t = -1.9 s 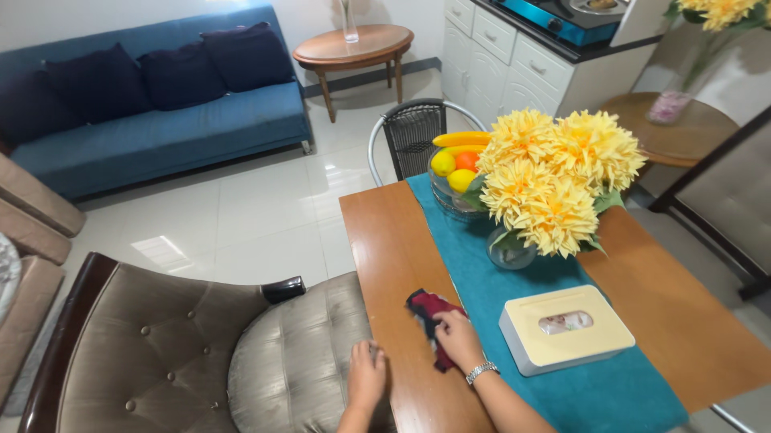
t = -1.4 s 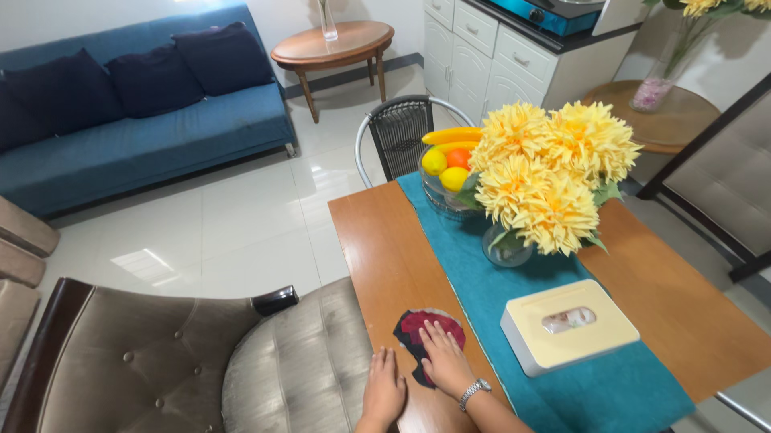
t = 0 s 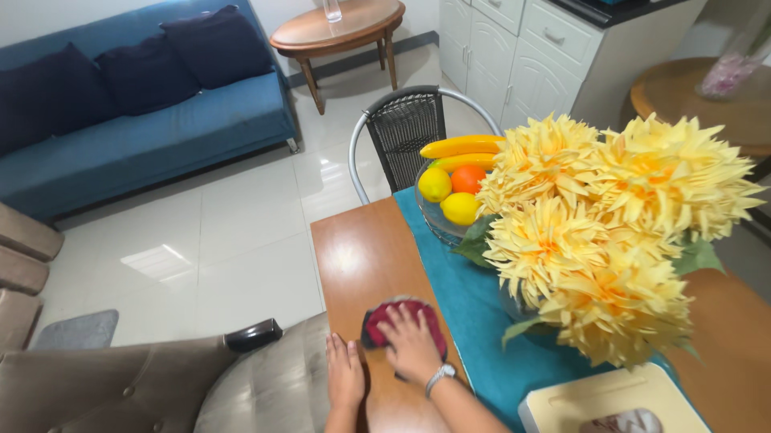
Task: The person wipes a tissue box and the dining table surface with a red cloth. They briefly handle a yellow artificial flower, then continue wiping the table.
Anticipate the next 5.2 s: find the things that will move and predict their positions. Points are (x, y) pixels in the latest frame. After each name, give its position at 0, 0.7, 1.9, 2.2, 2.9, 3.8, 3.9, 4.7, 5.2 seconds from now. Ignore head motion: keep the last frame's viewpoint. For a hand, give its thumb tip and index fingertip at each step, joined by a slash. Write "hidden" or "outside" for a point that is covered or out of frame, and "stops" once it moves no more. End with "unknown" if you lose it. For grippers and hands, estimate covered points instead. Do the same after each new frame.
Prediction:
red cloth with black trim: (404, 331) (394, 272) (380, 225) (348, 235) (346, 257) (390, 224) (378, 228) (355, 242) (364, 279)
left hand: (351, 344)/(333, 335) (349, 315)/(329, 301) (354, 320)/(333, 300) (355, 320)/(335, 300) (353, 320)/(333, 300) (357, 312)/(338, 294) (356, 312)/(337, 295) (354, 312)/(335, 292) (351, 314)/(326, 297)
right hand: (389, 352)/(381, 326) (379, 283)/(373, 265) (362, 238)/(359, 222) (336, 251)/(327, 237) (335, 277)/(324, 261) (370, 230)/(372, 213) (357, 235)/(358, 219) (342, 257)/(336, 241) (350, 298)/(340, 283)

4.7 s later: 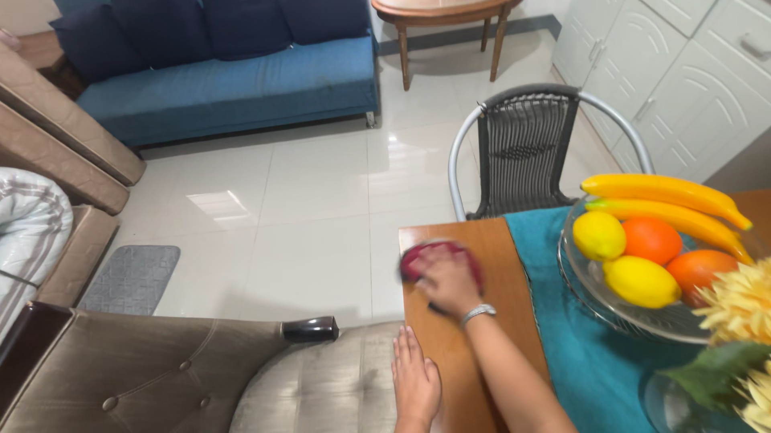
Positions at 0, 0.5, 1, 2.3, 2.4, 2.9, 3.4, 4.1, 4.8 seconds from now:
red cloth with black trim: (440, 271) (448, 327) (499, 369) (457, 361) (476, 353) (434, 382) (454, 415) outside outside
left hand: (427, 361)/(407, 329) (424, 365)/(397, 335) (434, 431)/(408, 394) outside/(402, 404) outside/(403, 404) outside/(394, 407) outside/(395, 410) outside outside
right hand: (421, 286)/(417, 264) (427, 347)/(417, 324) (464, 381)/(465, 350) (430, 380)/(427, 348) (449, 368)/(447, 338) (413, 412)/(402, 382) outside/(421, 414) outside outside

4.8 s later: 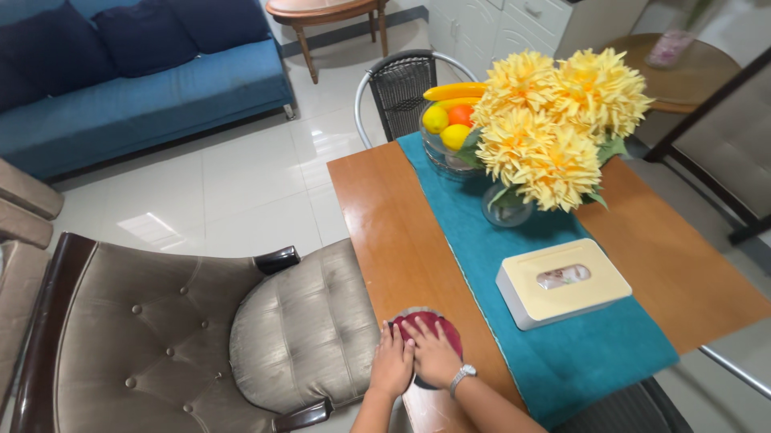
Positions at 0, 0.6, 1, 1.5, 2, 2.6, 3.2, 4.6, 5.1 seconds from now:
red cloth with black trim: (426, 339) (444, 365) (462, 372) (469, 371) (474, 399) (465, 402) (449, 349) (412, 273) (430, 317)
left hand: (410, 342)/(393, 326) (422, 364)/(400, 344) (427, 389)/(407, 370) (422, 396)/(409, 380) (430, 417)/(415, 396) (436, 426)/(418, 401) (420, 359)/(395, 340) (400, 318)/(379, 300) (398, 326)/(379, 307)
right hand: (410, 356)/(399, 334) (429, 390)/(418, 365) (446, 398)/(435, 368) (451, 396)/(445, 363) (458, 424)/(446, 392) (445, 427)/(436, 394) (431, 372)/(423, 346) (396, 293)/(390, 273) (416, 345)/(406, 322)

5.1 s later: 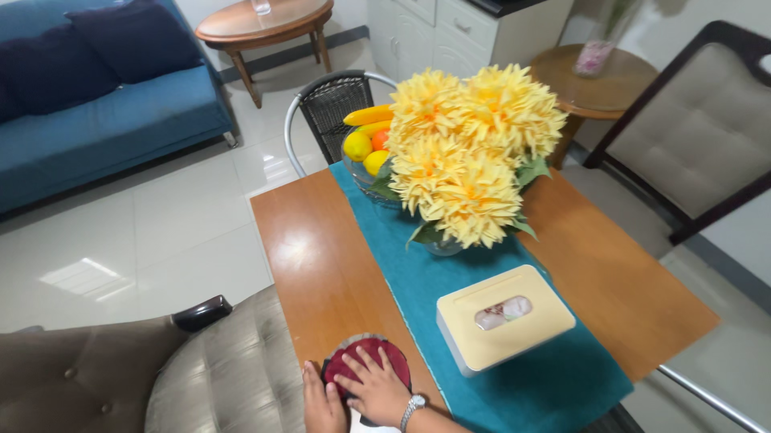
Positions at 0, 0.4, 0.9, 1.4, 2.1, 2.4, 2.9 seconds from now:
red cloth with black trim: (366, 369) (384, 401) outside outside outside outside outside
left hand: (330, 384)/(309, 364) (343, 400)/(328, 376) outside/(361, 429) outside outside outside outside
right hand: (350, 406)/(338, 380) outside/(354, 413) outside outside outside outside outside

